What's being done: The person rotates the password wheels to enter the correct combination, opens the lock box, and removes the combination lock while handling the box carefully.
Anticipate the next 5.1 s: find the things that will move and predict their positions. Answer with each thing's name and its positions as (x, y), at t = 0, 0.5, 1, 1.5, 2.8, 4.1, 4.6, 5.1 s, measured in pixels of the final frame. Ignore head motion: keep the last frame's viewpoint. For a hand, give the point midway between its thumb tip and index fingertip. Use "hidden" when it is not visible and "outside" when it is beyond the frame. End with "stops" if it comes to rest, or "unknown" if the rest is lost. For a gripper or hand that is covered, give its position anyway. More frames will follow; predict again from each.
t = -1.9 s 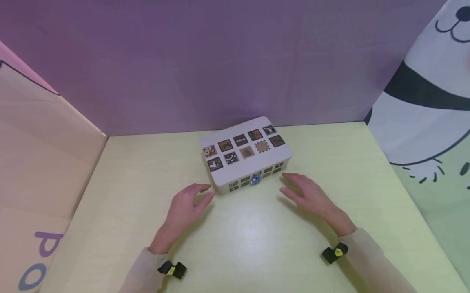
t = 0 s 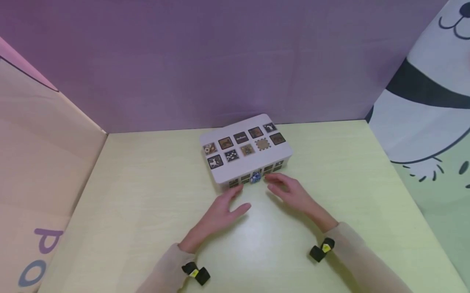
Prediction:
small blue combination padlock: (256, 177) (256, 177) (256, 177) (257, 177) (259, 184) stops
left hand: (247, 194) (253, 193) (257, 189) (257, 187) (255, 183) (259, 184) stops

